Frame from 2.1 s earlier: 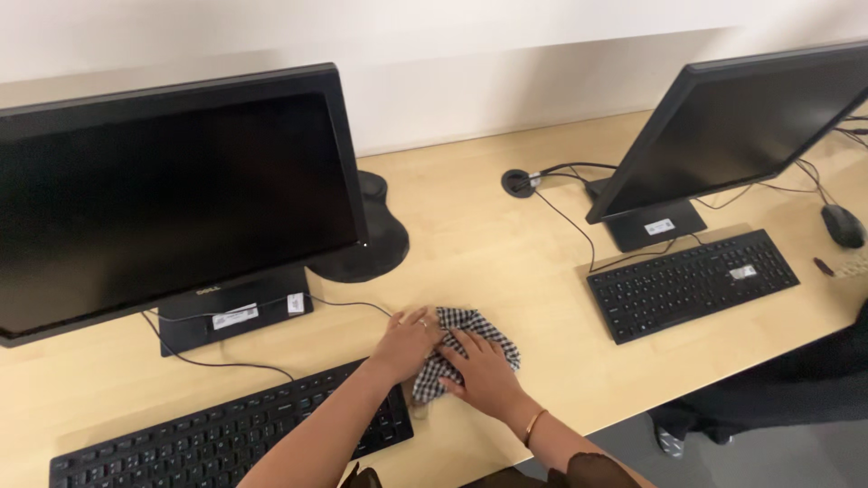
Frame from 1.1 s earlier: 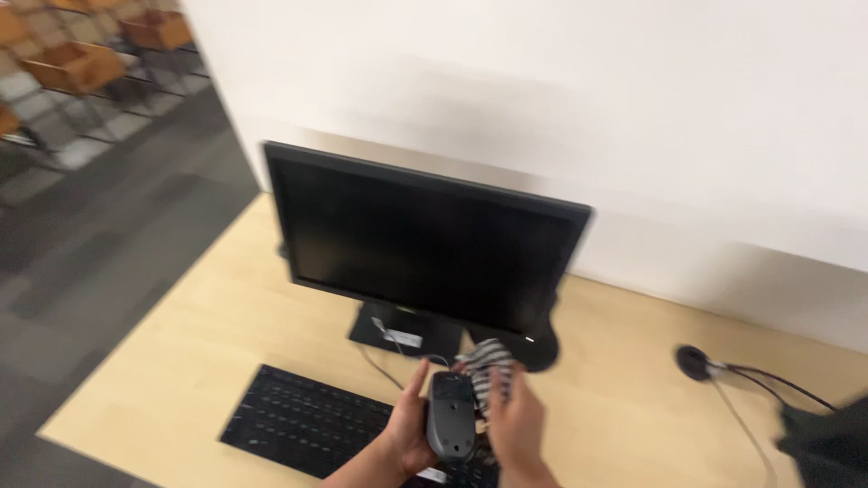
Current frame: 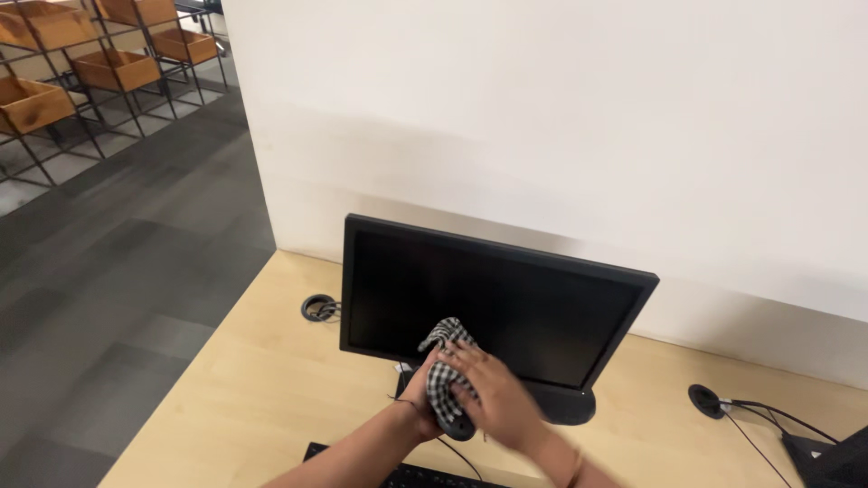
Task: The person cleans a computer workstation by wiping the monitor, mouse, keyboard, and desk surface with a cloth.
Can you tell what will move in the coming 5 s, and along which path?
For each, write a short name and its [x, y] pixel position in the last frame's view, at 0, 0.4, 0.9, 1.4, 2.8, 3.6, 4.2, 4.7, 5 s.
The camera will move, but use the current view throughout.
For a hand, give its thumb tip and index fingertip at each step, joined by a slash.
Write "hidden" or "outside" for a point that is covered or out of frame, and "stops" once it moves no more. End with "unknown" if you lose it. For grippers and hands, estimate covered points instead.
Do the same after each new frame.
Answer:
black-and-white checkered cloth: [446, 366] [446, 377] [465, 429] [491, 461] [524, 487] [512, 472] [533, 474] stops
black wired mouse: [454, 413] [444, 436] hidden hidden outside outside outside outside [504, 483]
left hand: [438, 347]/[480, 367] [436, 365]/[477, 389] [446, 398]/[484, 411] [457, 427]/[507, 449] [501, 456]/[532, 468] [516, 445]/[549, 459] [488, 432]/[537, 444] [491, 443]/[538, 448] [485, 438]/[534, 450]
right hand: [455, 387]/[445, 354] [449, 414]/[440, 375] outside/[439, 450] outside outside/[530, 467] outside/[528, 475] outside/[529, 481] outside outside

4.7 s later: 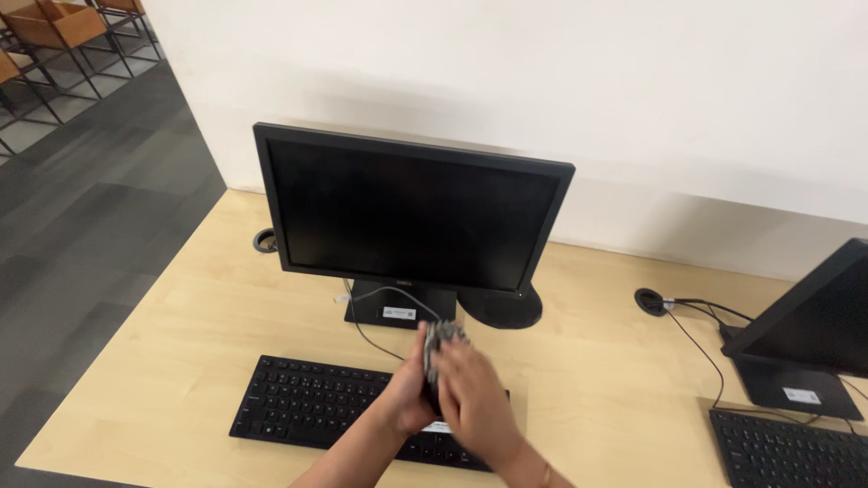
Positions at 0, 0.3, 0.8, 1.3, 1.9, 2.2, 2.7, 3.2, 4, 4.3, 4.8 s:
black-and-white checkered cloth: [442, 344] [448, 348] [450, 350] [439, 349] [438, 344] [441, 358] [491, 452] [572, 357] hidden hidden outside
black wired mouse: [431, 380] [430, 366] [433, 350] [444, 341] [430, 385] [427, 360] [465, 382] [437, 370] [444, 335] [516, 380] [559, 413]
black mouse pad with wrist rest: [503, 306] [503, 306] [503, 306] [503, 306] [503, 306] [503, 306] [503, 306] [503, 306] [553, 354] [559, 422] [558, 402]
left hand: [416, 330]/[461, 333] [414, 328]/[460, 337] [415, 329]/[455, 327] [415, 317]/[455, 319] [412, 323]/[451, 326] [412, 337]/[454, 339] [428, 349]/[467, 348] [395, 340]/[431, 347] [409, 317]/[437, 326] [486, 361]/[518, 382] [522, 390]/[539, 397]
right hand: [443, 381]/[437, 355] [435, 390]/[430, 369] [428, 396]/[424, 373] [436, 399]/[422, 384] [431, 381]/[420, 364] [448, 403]/[436, 392] [446, 406]/[480, 361] [527, 341]/[519, 330] [581, 408]/[586, 405] [568, 484]/[579, 467] [538, 452]/[566, 419]

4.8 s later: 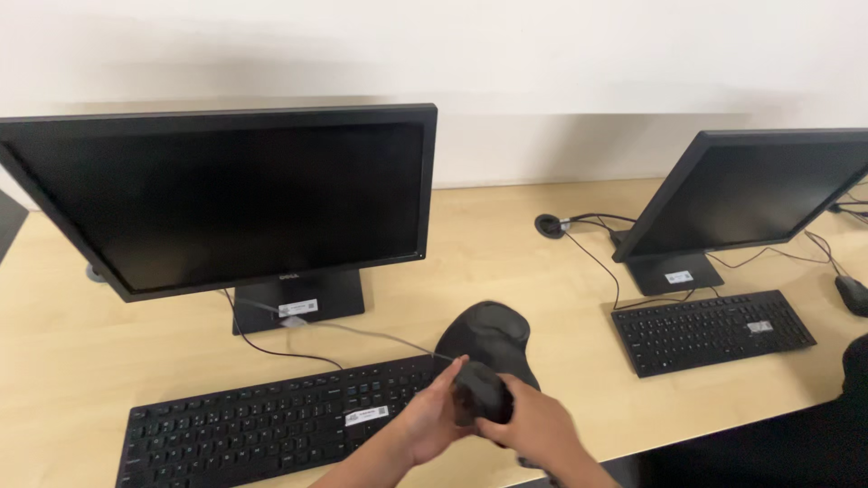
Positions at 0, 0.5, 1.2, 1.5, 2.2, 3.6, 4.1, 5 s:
black-and-white checkered cloth: [529, 462] [534, 438] [539, 416] [580, 446] [396, 319] [471, 210] [399, 319] [422, 290]
black wired mouse: [483, 393] [509, 373] [506, 398] stops
black mouse pad with wrist rest: [488, 355] [488, 355] [488, 382] [520, 403] [515, 353] stops
left hand: [451, 363]/[470, 361] [387, 362]/[402, 358] [394, 386]/[405, 387] [331, 373]/[349, 368] [221, 359]/[241, 356] [259, 349]/[229, 331] [259, 351]/[226, 333] [191, 419]/[171, 406]
right hand: [477, 423]/[498, 378] [498, 398]/[533, 366] [521, 388]/[539, 390] [553, 410]/[572, 412] [402, 338]/[380, 338] [458, 221]/[460, 208] [426, 330]/[410, 314] [433, 302]/[413, 299]

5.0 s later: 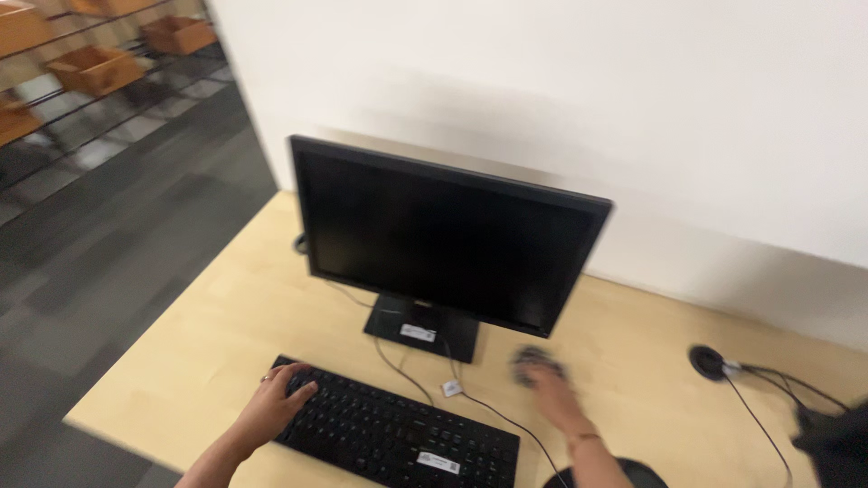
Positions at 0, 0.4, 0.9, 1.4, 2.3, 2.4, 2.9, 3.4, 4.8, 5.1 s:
black-and-white checkered cloth: [536, 365] [488, 337] [391, 315] [456, 339] [484, 343] [439, 332] [531, 373] [465, 169] [428, 228] [553, 258]
left hand: [312, 386]/[304, 367] [294, 376]/[293, 363] [279, 343]/[283, 337] [285, 325]/[290, 320] [319, 335]/[327, 307] [319, 337]/[327, 308] [316, 342]/[322, 324] [317, 135]/[323, 140] [331, 157]/[346, 175] [321, 154]/[338, 173]
right hand: [542, 382]/[523, 369] [496, 348]/[490, 329] [392, 314]/[395, 308] [446, 349]/[439, 334] [461, 337]/[462, 326] [425, 339]/[415, 325] [520, 369]/[528, 359] [473, 180]/[489, 162] [401, 244]/[410, 214] [522, 241]/[573, 240]

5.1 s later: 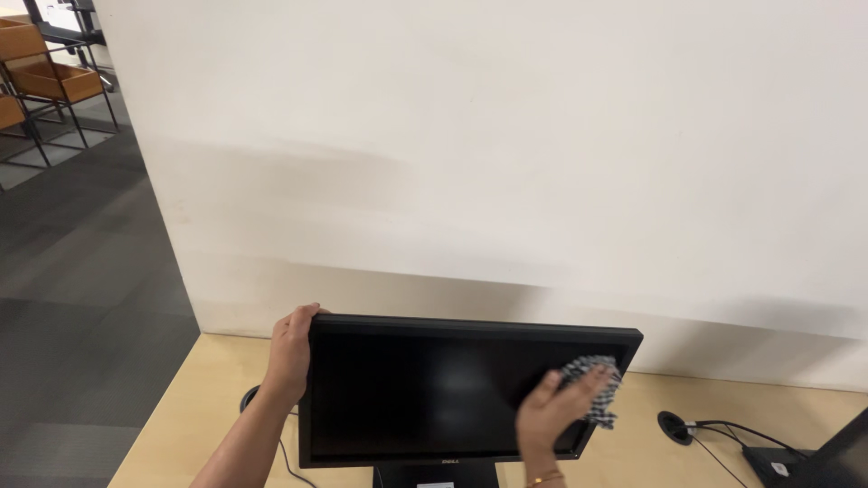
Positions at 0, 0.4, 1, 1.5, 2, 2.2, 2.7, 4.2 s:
black-and-white checkered cloth: [591, 385] [387, 345] [594, 330] [620, 362] [601, 394] [463, 357] [474, 413] [350, 463]
left hand: [312, 305]/[333, 323] [327, 312]/[346, 320] [296, 304]/[307, 330] [284, 310]/[292, 357] [286, 314]/[295, 361] [285, 316]/[294, 359] [286, 315]/[296, 357] [272, 300]/[320, 306]
right hand: [556, 371]/[604, 363] [322, 383]/[332, 340] [591, 318]/[585, 326] [626, 363]/[621, 376] [591, 391]/[612, 387] [440, 361]/[466, 335] [454, 413]/[488, 387] [326, 484]/[324, 472]

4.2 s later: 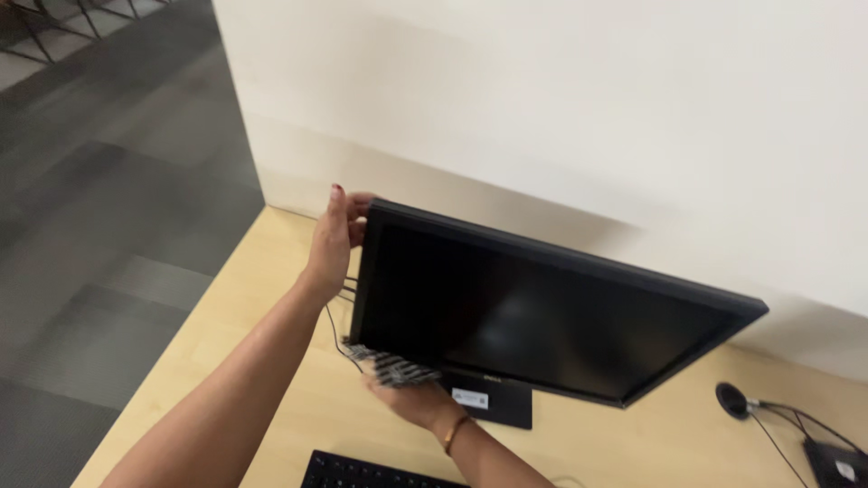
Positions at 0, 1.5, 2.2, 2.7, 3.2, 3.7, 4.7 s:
black-and-white checkered cloth: [392, 366] hidden hidden [458, 382] hidden hidden [534, 410]
left hand: [335, 189]/[383, 205] [353, 232]/[377, 231] [348, 231]/[373, 230] [355, 229]/[376, 227] [355, 228]/[378, 227] [360, 232]/[383, 229] [346, 278]/[355, 274]
right hand: [368, 380]/[366, 368] [507, 360]/[516, 351] [432, 364]/[432, 358] [438, 384]/[443, 371] [501, 370]/[510, 361] [504, 376]/[511, 370] [534, 439]/[522, 407]

